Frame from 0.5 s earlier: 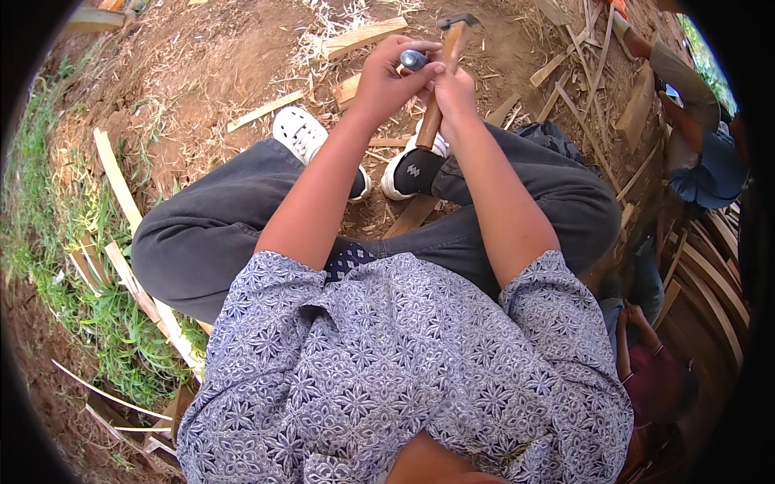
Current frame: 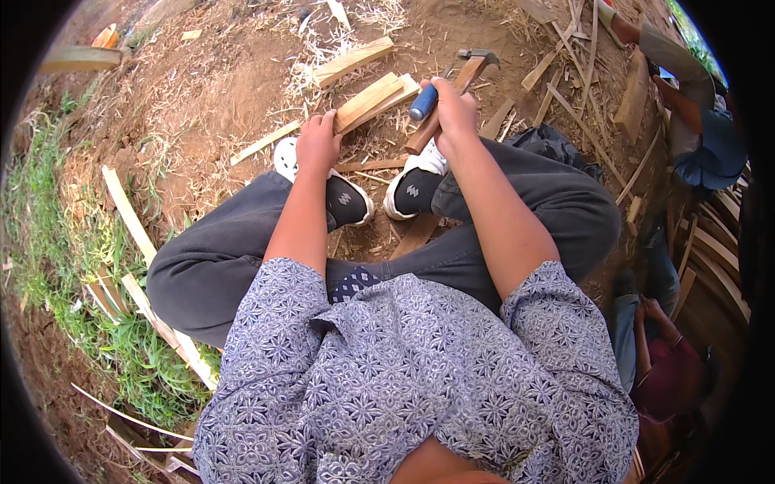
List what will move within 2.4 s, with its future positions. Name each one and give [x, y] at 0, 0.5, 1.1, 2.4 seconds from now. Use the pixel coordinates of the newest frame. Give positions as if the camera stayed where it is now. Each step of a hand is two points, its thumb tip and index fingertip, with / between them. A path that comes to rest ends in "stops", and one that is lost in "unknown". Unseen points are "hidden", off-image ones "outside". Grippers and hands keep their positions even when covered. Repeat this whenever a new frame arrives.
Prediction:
short wooden block with one dark face: [367, 102] [347, 97] [360, 103] [362, 107]
left hand: [340, 137]/[333, 111] [323, 110]/[325, 119] [324, 118]/[321, 119] [354, 138]/[335, 120]
right hand: [434, 79]/[428, 83] [428, 84]/[425, 87] [427, 88]/[424, 90] [422, 91]/[418, 94]

